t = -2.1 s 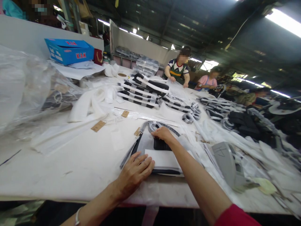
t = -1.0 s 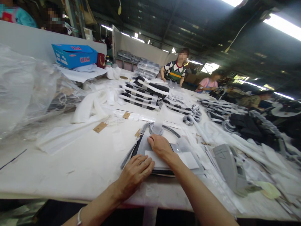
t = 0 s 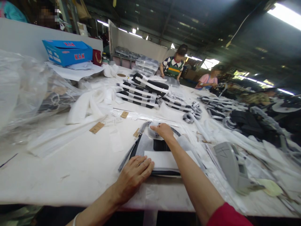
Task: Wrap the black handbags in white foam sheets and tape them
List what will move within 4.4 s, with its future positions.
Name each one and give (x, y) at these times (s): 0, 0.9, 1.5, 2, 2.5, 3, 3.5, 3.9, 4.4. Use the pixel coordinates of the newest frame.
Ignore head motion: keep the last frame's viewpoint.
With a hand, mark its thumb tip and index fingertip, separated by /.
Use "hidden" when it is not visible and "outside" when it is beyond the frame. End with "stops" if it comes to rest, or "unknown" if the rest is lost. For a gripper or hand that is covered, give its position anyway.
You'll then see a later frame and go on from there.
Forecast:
foam-wrapped black handbag: (160, 154) (163, 155) (166, 160) (165, 158) (165, 159) (165, 159) (165, 162) (164, 162) (163, 158)
narrow white foam strip: (150, 213) (150, 213) (150, 213) (149, 210) (154, 189) (154, 183) (154, 180) (153, 170) (155, 168)
left hand: (148, 172)/(155, 166) (146, 171)/(153, 165) (146, 172)/(152, 168) (146, 172)/(154, 169) (147, 173)/(154, 168) (146, 175)/(154, 171) (147, 177)/(153, 172) (145, 183)/(152, 172) (151, 169)/(149, 173)
right hand: (150, 127)/(156, 132) (155, 161)/(151, 160) (160, 196)/(152, 189) (155, 211)/(146, 208) (159, 189)/(152, 188) (156, 203)/(147, 204) (154, 199)/(147, 202) (154, 171)/(155, 176) (152, 160)/(154, 163)

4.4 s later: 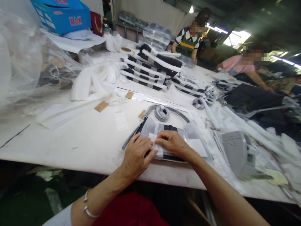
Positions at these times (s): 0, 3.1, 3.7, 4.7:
foam-wrapped black handbag: (168, 141) (173, 144) (169, 144) (168, 143)
left hand: (155, 149)/(153, 153) (153, 157)/(162, 151) (154, 158)/(162, 152) (153, 155)/(162, 150)

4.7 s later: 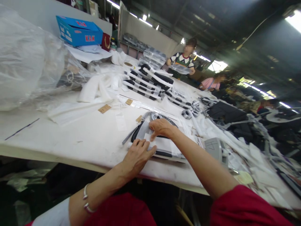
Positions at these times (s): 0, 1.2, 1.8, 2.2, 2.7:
left hand: (148, 152)/(155, 148) (135, 157)/(146, 145) (134, 146)/(130, 145) (136, 139)/(131, 135) (144, 138)/(143, 142)
right hand: (151, 140)/(153, 130) (178, 148)/(175, 141) (189, 180)/(182, 175) (171, 155)/(166, 157) (175, 146)/(171, 148)

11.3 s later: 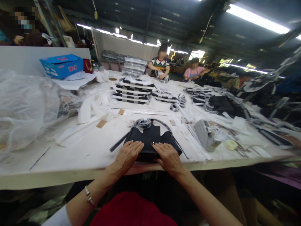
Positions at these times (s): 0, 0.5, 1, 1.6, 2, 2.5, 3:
left hand: (139, 153)/(145, 146) (146, 146)/(146, 145) (148, 130)/(150, 125) (152, 128)/(154, 121) (142, 150)/(150, 142) (135, 147)/(143, 143) (150, 156)/(152, 141)
right hand: (156, 158)/(152, 145) (156, 153)/(149, 146) (153, 154)/(150, 145) (152, 151)/(153, 143) (158, 151)/(157, 143) (163, 150)/(157, 146) (158, 156)/(157, 145)

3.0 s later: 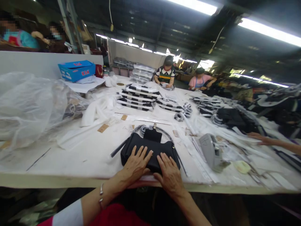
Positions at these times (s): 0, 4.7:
left hand: (149, 170)/(152, 153) (148, 173)/(156, 163)
right hand: (157, 171)/(157, 157) (215, 196)/(208, 193)

